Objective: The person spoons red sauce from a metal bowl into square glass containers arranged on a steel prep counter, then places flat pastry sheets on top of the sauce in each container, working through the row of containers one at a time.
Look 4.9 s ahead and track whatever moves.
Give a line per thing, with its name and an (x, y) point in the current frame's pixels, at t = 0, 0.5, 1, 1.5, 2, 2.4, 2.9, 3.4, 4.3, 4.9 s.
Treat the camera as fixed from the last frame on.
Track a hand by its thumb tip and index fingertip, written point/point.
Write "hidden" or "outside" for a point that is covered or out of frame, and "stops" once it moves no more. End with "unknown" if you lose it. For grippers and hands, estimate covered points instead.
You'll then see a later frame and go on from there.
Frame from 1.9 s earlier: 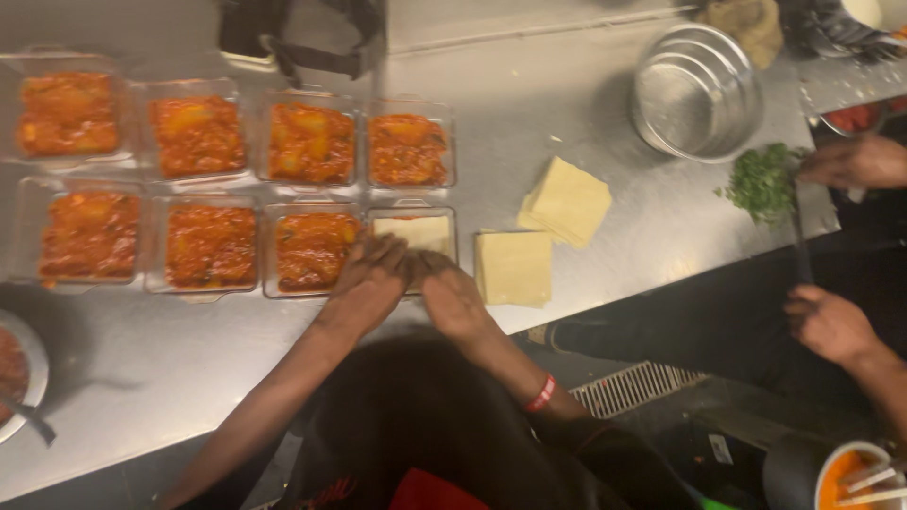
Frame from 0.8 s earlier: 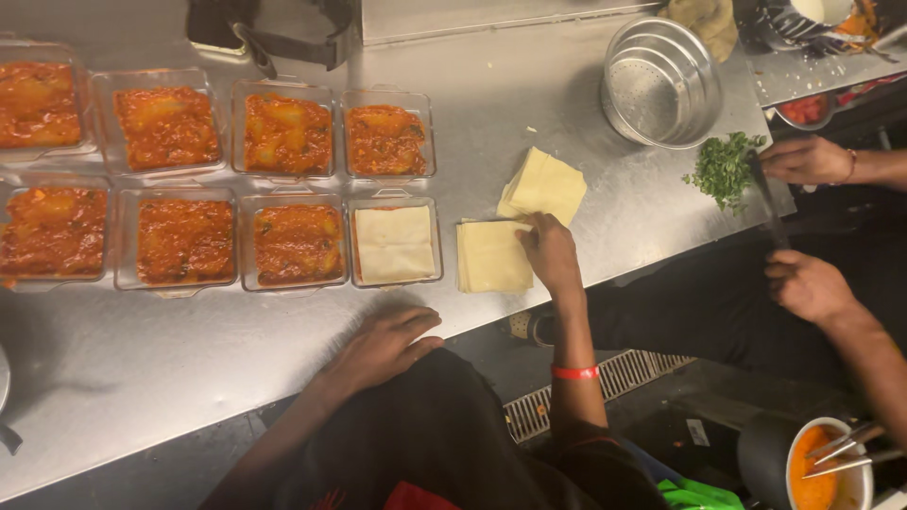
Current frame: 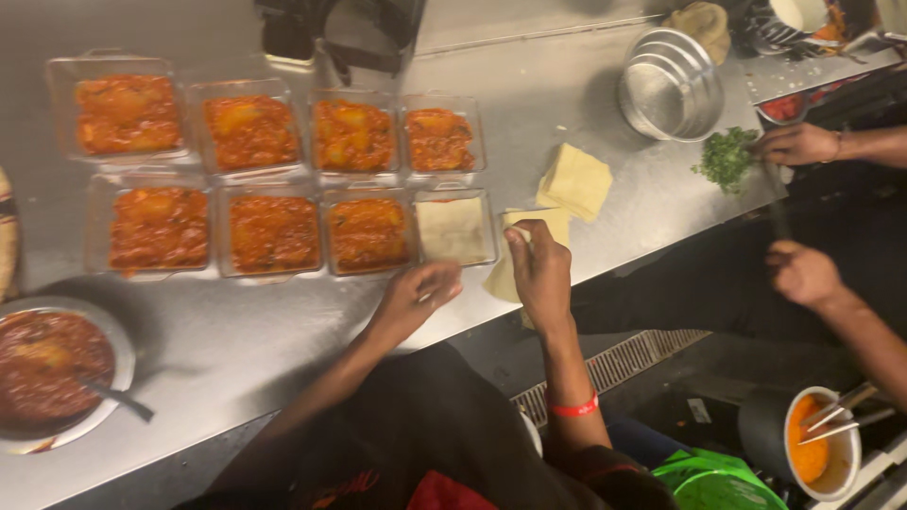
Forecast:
square pastry sheet: (510, 262) (370, 271) (369, 233) (369, 234) (364, 225) (362, 221) (369, 231) stops
square pastry sheet: hidden (533, 239) (533, 239) (533, 239) (533, 239) (533, 239) (509, 240) (522, 239) (522, 238) (531, 235)
left hand: (454, 287)/(456, 270) (359, 251)/(360, 252) (349, 222)/(345, 206) (351, 220)/(340, 221) (347, 246)/(357, 228) (346, 256)/(352, 233) (457, 312)/(454, 284) (433, 314)/(436, 296) (448, 317)/(448, 299) (466, 317)/(467, 308)
right hand: (510, 235)/(518, 232) (390, 254)/(386, 260) (389, 215)/(399, 206) (386, 216)/(397, 210) (397, 255)/(378, 227) (379, 275)/(362, 247) (536, 229)/(533, 224) (529, 212)/(537, 207) (533, 227)/(539, 221) (545, 221)/(549, 211)

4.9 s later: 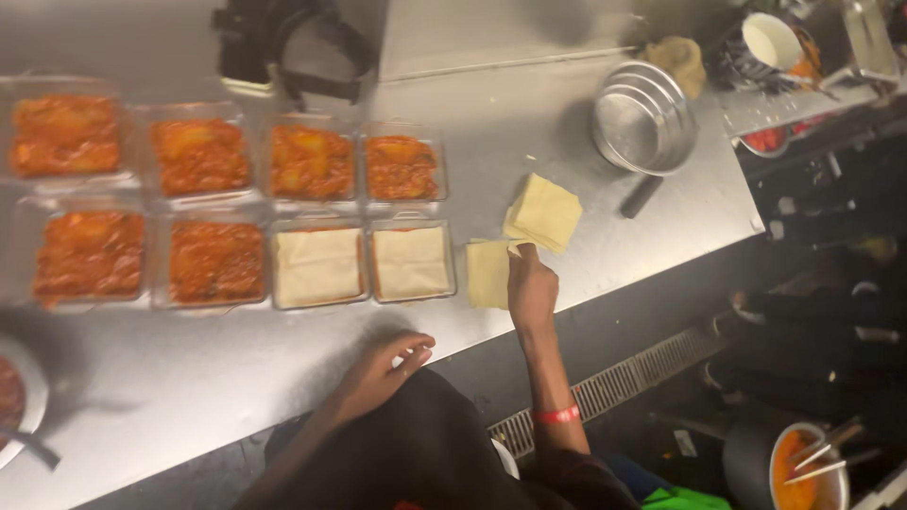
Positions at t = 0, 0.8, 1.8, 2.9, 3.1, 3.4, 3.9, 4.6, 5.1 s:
square pastry sheet: (495, 272) (228, 260) (215, 261) (200, 261) (211, 264) stops
square pastry sheet: hidden (498, 276) (498, 276) (498, 276) (500, 276) (503, 276) (503, 274) (317, 249) (411, 166)
left hand: (425, 356)/(429, 345) (196, 253)/(192, 240) (171, 246)/(162, 255) (257, 294)/(238, 271) (337, 304)/(323, 278) (437, 370)/(433, 346) (429, 365)/(430, 352) (308, 234)/(316, 238) (388, 155)/(380, 153)
right hand: (513, 256)/(517, 245) (252, 230)/(264, 225) (245, 241)/(261, 232) (538, 261)/(545, 253) (525, 255)/(531, 249) (524, 258)/(536, 254) (525, 255)/(531, 257) (352, 216)/(361, 218) (432, 152)/(440, 155)

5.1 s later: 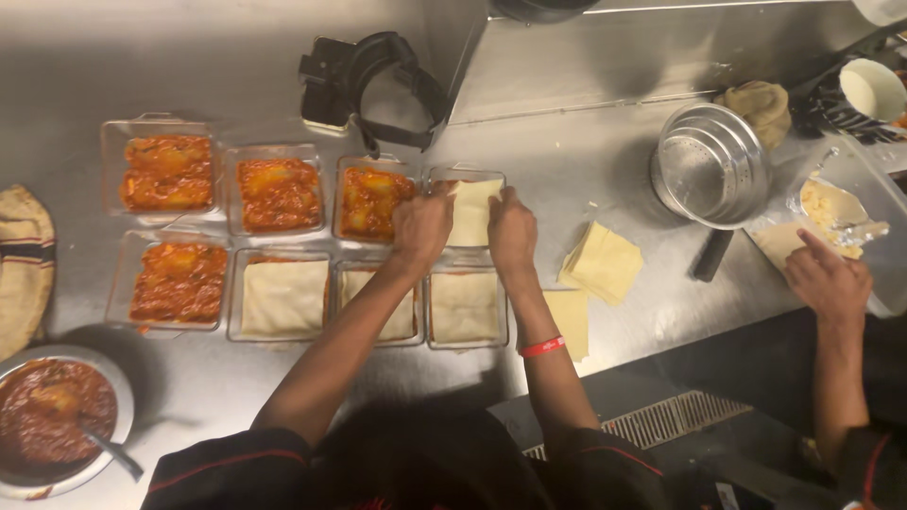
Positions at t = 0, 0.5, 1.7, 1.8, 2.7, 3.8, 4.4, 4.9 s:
square pastry sheet: (567, 322) (567, 322) (567, 322) (567, 322) (535, 321) (542, 321) (546, 323) (515, 340)
left hand: (449, 198)/(442, 194) (448, 201)/(431, 190) (451, 234)/(453, 210) (471, 249)/(459, 208) (482, 258)/(466, 225) (529, 357)/(517, 317) (489, 385)/(484, 350) (415, 373)/(436, 364)
right hand: (492, 198)/(500, 200) (481, 207)/(494, 208) (476, 250)/(473, 221) (507, 268)/(508, 248) (565, 305)/(574, 295) (572, 300)/(578, 293) (572, 306)/(577, 307) (518, 306)/(524, 302)

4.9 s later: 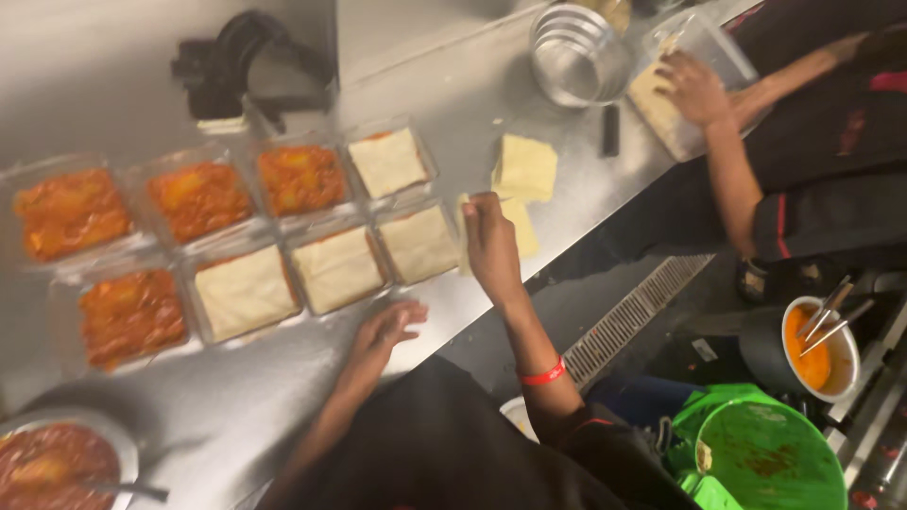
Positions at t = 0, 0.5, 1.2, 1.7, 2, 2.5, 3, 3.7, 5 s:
square pastry sheet: (478, 234) (341, 286) (308, 171) (312, 182) (315, 180) (306, 184) stops
left hand: (403, 312)/(419, 301) (332, 273)/(339, 270) (284, 168)/(279, 170) (282, 186)/(278, 179) (304, 183)/(294, 193) (208, 236)/(194, 232) (261, 355)/(256, 346) (424, 331)/(419, 321) (411, 408)/(421, 388)
right hand: (469, 207)/(473, 204) (358, 255)/(342, 265) (324, 147)/(328, 141) (318, 159)/(327, 152) (334, 156)/(337, 142) (315, 204)/(288, 189) (284, 206)/(282, 206) (523, 219)/(527, 208) (507, 211)/(513, 212)

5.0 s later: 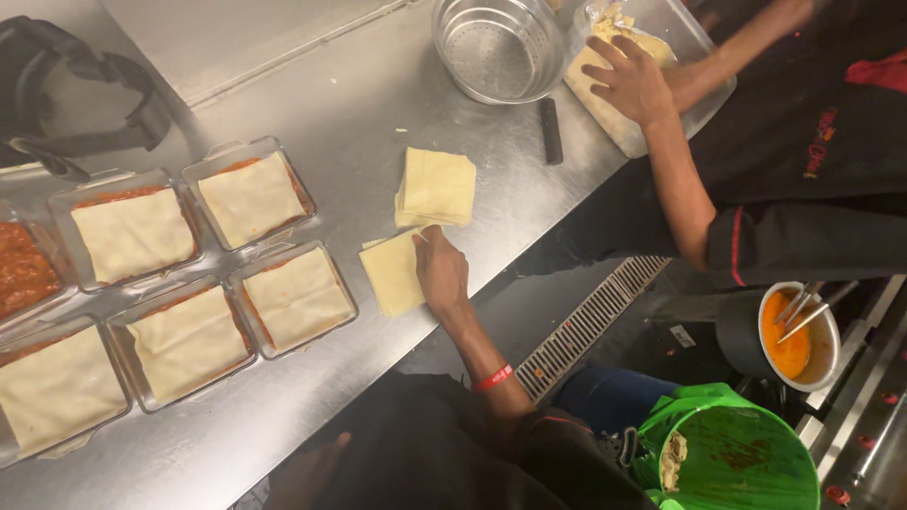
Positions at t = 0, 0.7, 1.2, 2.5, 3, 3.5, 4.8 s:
square pastry sheet: (400, 272) (299, 310) (134, 331) (38, 256) (16, 257) (14, 262) outside
left hand: (335, 455)/(352, 427) (263, 312)/(279, 304) (47, 340)/(47, 321) outside (9, 290)/outside outside (66, 419)/(41, 393)
right hand: (417, 239)/(425, 238) (279, 263)/(282, 268) (153, 272)/(173, 267) (68, 198)/(59, 193) (40, 298)/(28, 259) (445, 247)/(454, 234) (405, 229)/(421, 234)

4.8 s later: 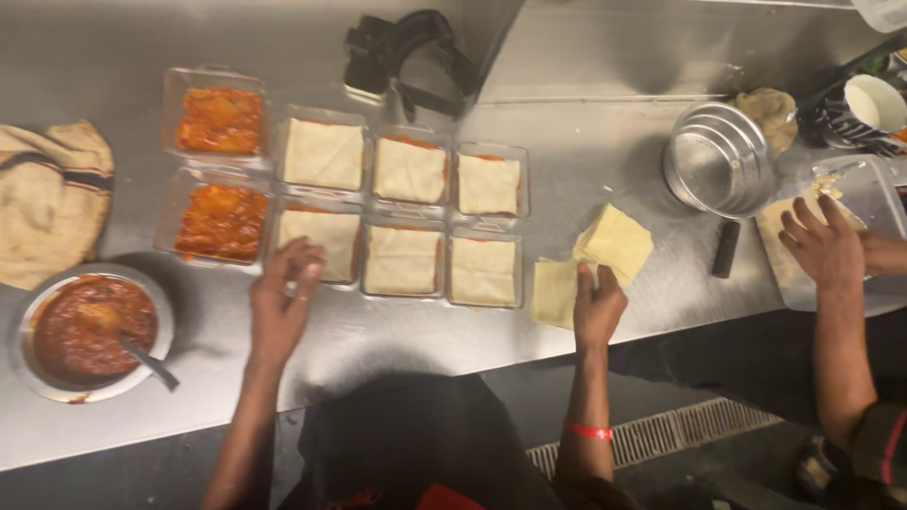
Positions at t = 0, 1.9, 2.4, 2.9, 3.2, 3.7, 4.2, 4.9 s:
square pastry sheet: (561, 292) (247, 246) (215, 249) (221, 252) (227, 229) (238, 221) (219, 216) (203, 201)
right hand: (582, 265)/(589, 276) (273, 241)/(261, 257) (236, 238)/(199, 239) (242, 275)/(244, 255) (250, 241)/(267, 229) (247, 251)/(265, 242) (259, 236)/(247, 228) (230, 263)/(224, 257)

